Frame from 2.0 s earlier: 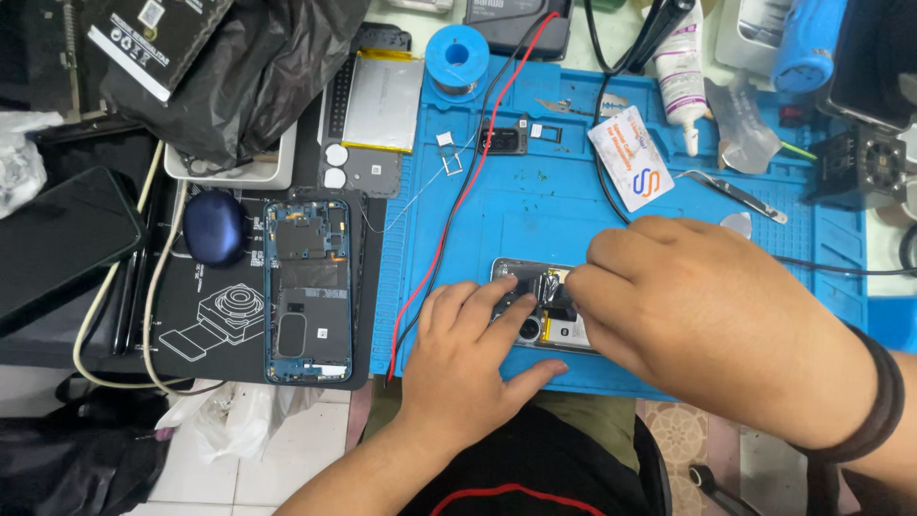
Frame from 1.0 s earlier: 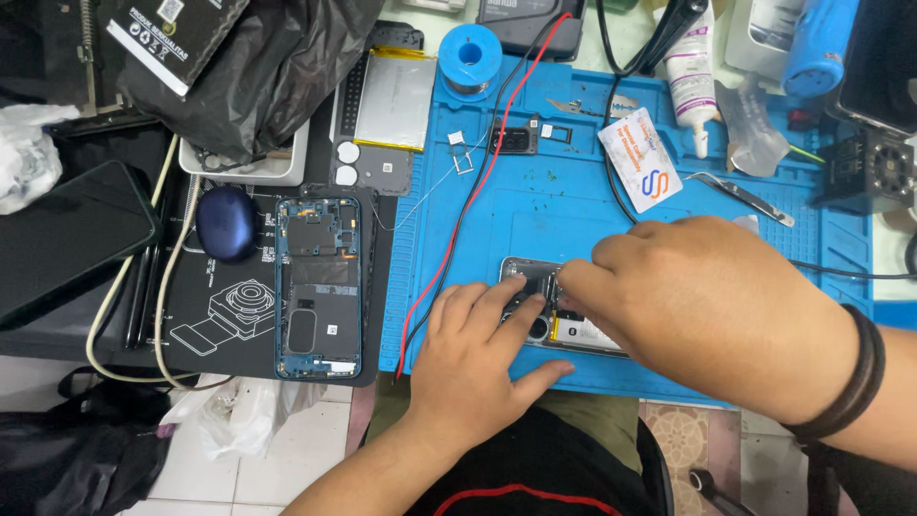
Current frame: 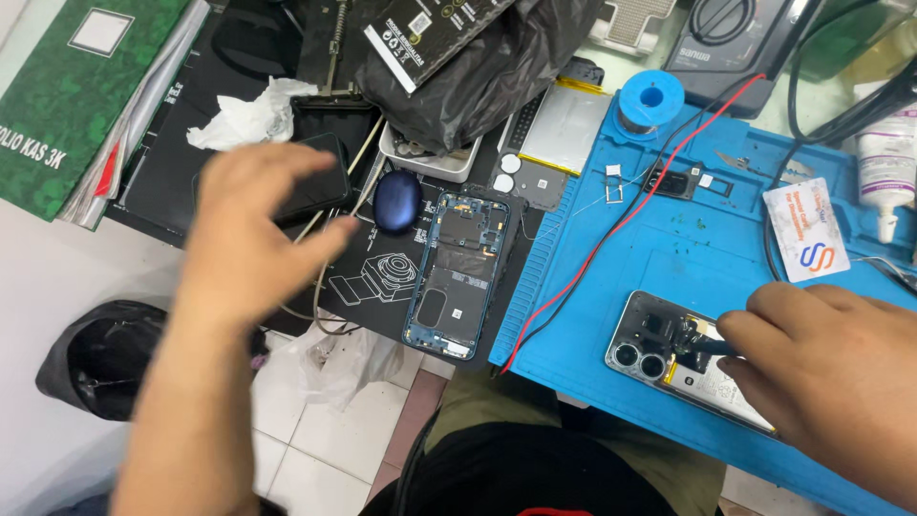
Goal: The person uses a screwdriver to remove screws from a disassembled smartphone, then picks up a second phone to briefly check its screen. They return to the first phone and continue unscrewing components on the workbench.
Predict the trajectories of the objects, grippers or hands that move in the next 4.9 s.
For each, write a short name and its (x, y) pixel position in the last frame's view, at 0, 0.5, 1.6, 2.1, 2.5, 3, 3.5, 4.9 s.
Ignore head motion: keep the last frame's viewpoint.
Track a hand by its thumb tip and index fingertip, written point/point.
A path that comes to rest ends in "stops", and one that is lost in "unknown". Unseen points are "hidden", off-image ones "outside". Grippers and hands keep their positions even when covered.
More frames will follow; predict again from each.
precision screwdriver: (724, 348) (735, 348) (775, 343) (824, 330) (831, 339) (848, 359) stops
black smartphone in dark green case: (298, 183) (280, 181) (268, 179) (269, 179) (665, 396) (670, 413) (704, 322) (704, 323)
left hand: (344, 229)/(323, 166) (286, 233)/(255, 131) (256, 242)/(219, 116) (247, 252)/(201, 77) (512, 373)/(671, 284) (583, 385)/(741, 328) (643, 386)/(658, 300) (622, 375)/(657, 279)
right hand: (737, 372)/(731, 336) (728, 372)/(734, 335) (792, 357)/(791, 329) (820, 351)/(829, 340) (738, 342)/(683, 326) (699, 372)/(644, 346) (696, 412)/(742, 288) (706, 395)/(737, 306)

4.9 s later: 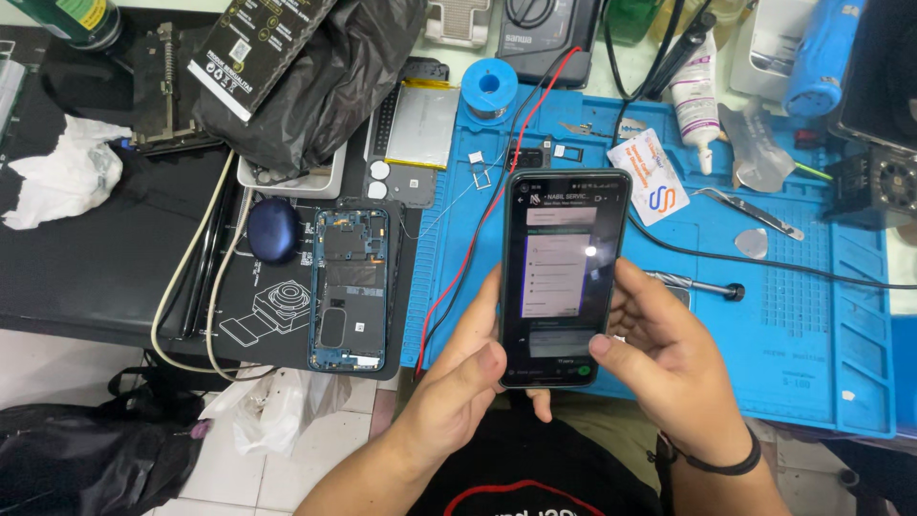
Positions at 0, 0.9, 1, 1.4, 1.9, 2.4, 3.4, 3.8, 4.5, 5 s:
left hand: (493, 347)/(528, 249) (489, 343)/(529, 256) (489, 344)/(534, 258) (483, 344)/(528, 258) (480, 342)/(528, 256) (487, 352)/(538, 264) (480, 344)/(526, 258) (488, 352)/(537, 264) (481, 355)/(534, 266) (477, 357)/(531, 265)
right hand: (597, 344)/(607, 257) (581, 336)/(591, 282) (586, 329)/(591, 276) (578, 333)/(585, 276) (571, 357)/(588, 269) (609, 308)/(603, 292) (593, 344)/(594, 280) (608, 317)/(606, 276) (601, 316)/(606, 278) (597, 300)/(609, 282)

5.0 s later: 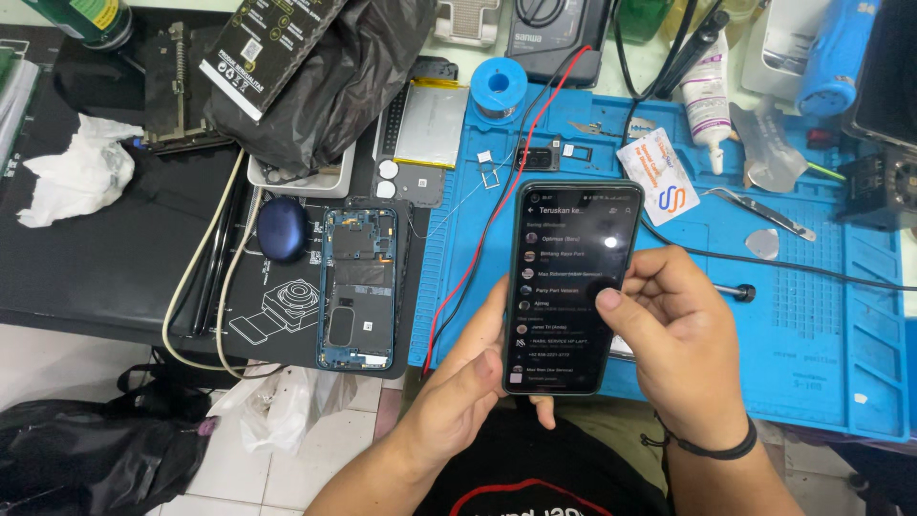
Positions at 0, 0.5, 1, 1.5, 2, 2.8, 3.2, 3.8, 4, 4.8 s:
precision screwdriver: (725, 291) (725, 291) (725, 291) (725, 291) (725, 291) (671, 280) (684, 282) (714, 301) (710, 330) (685, 363)
black smartphone in dark green case: (570, 290) (555, 281) (470, 258) (172, 217) (77, 214) (116, 212) (122, 211) (140, 210) stops
left hand: (486, 354)/(540, 262) (476, 342)/(524, 248) (400, 302)/(454, 236) (280, 306)/(183, 196) (55, 243)/(81, 190) (130, 237)/(51, 224) unknown
right hand: (606, 299)/(619, 281) (586, 379)/(606, 259) (636, 356)/(624, 280) (706, 270)/(696, 231) (723, 265)/(722, 232) (691, 299)/(676, 269) (699, 300)/(701, 281) (734, 332)/(721, 300) (722, 358)/(709, 325) (688, 386)/(685, 354)

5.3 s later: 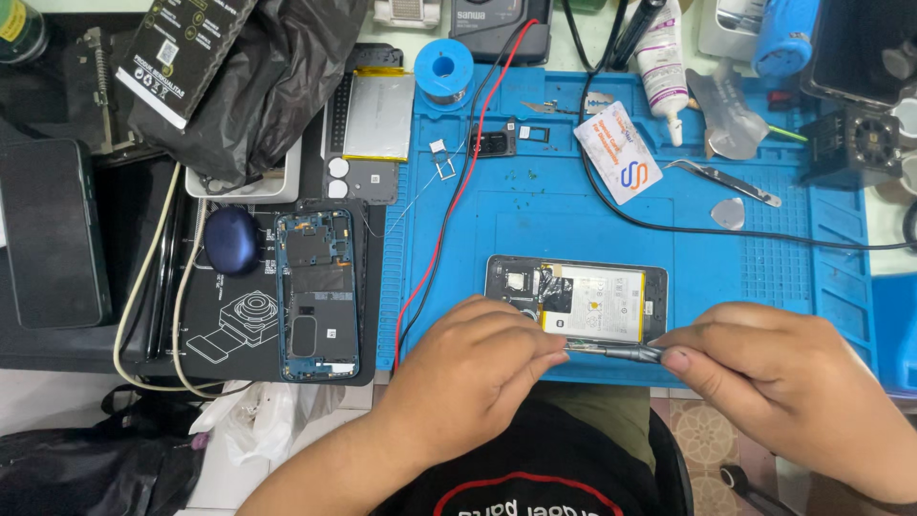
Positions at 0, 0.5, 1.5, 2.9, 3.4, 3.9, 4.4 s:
precision screwdriver: (645, 354) (637, 356) (560, 330) hidden hidden hidden (638, 339)
left hand: (557, 364)/(552, 352) (551, 375)/(540, 315) (530, 345)/(489, 259) (536, 344)/(492, 264) (535, 344)/(495, 271) (536, 350)/(506, 286) (544, 368)/(537, 348)
right hand: (669, 368)/(665, 352) (663, 373)/(653, 350) (634, 386)/(595, 351) (624, 352)/(596, 330) (596, 346)/(587, 320) (586, 348)/(586, 327) (644, 349)/(667, 334)

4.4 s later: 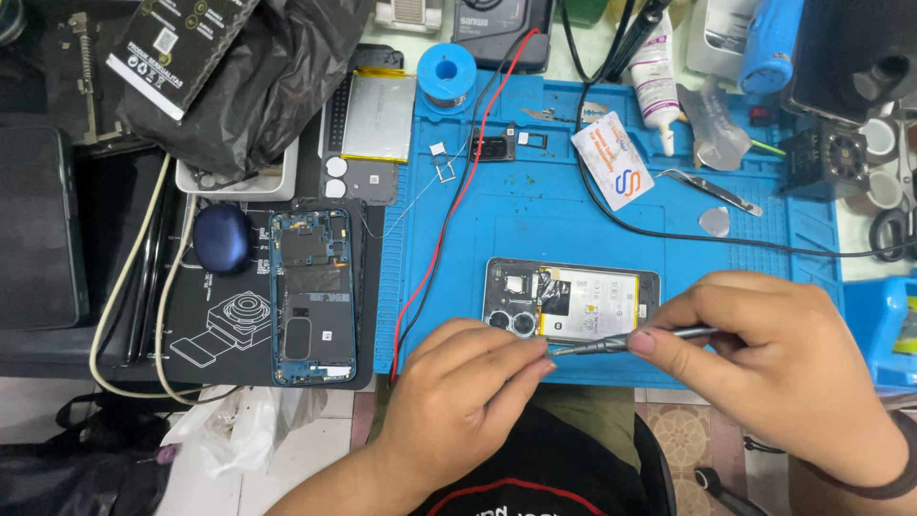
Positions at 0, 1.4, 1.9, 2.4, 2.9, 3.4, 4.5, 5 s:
precision screwdriver: (633, 341) (617, 341) (554, 327) hidden hidden hidden (620, 357) (603, 366)
left hand: (545, 369)/(538, 350) (539, 390)/(481, 277) (534, 359)/(466, 267) (534, 350)/(472, 262) (525, 348)/(468, 264) (518, 349)/(461, 266) (532, 380)/(529, 371) (508, 384)/(504, 368)
right hand: (640, 350)/(660, 336) (621, 362)/(632, 332) (572, 345)/(585, 330) (570, 342)/(547, 318) (578, 350)/(548, 325) (563, 344)/(559, 322) (628, 370)/(632, 346) (621, 376)/(621, 356)

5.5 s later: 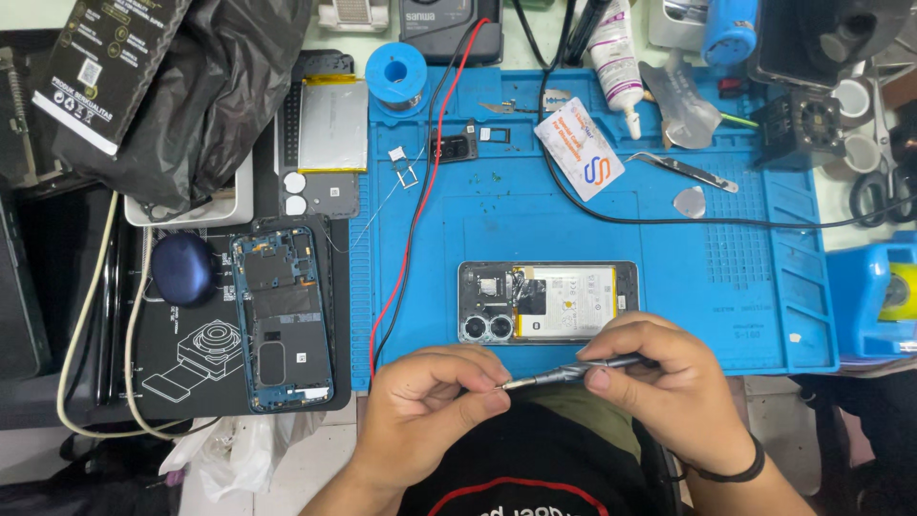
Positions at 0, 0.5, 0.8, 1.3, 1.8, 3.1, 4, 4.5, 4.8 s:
precision screwdriver: (576, 371) (567, 377) (567, 363) (575, 376) (528, 294) hidden hidden (586, 317) (605, 343)
left hand: (494, 404)/(488, 391) (498, 411)/(488, 398) (492, 400)/(479, 388) (503, 417)/(488, 398) (511, 357)/(412, 257) (508, 349)/(420, 265) (506, 343)/(441, 280) (504, 363)/(492, 341) (521, 391)/(509, 375)
right hand: (590, 380)/(589, 359) (587, 378)/(586, 369) (590, 369)/(585, 351) (591, 376)/(586, 364) (543, 314)/(553, 292) (488, 306)/(474, 283) (487, 318)/(463, 294) (591, 322)/(607, 304) (614, 335)/(625, 337)

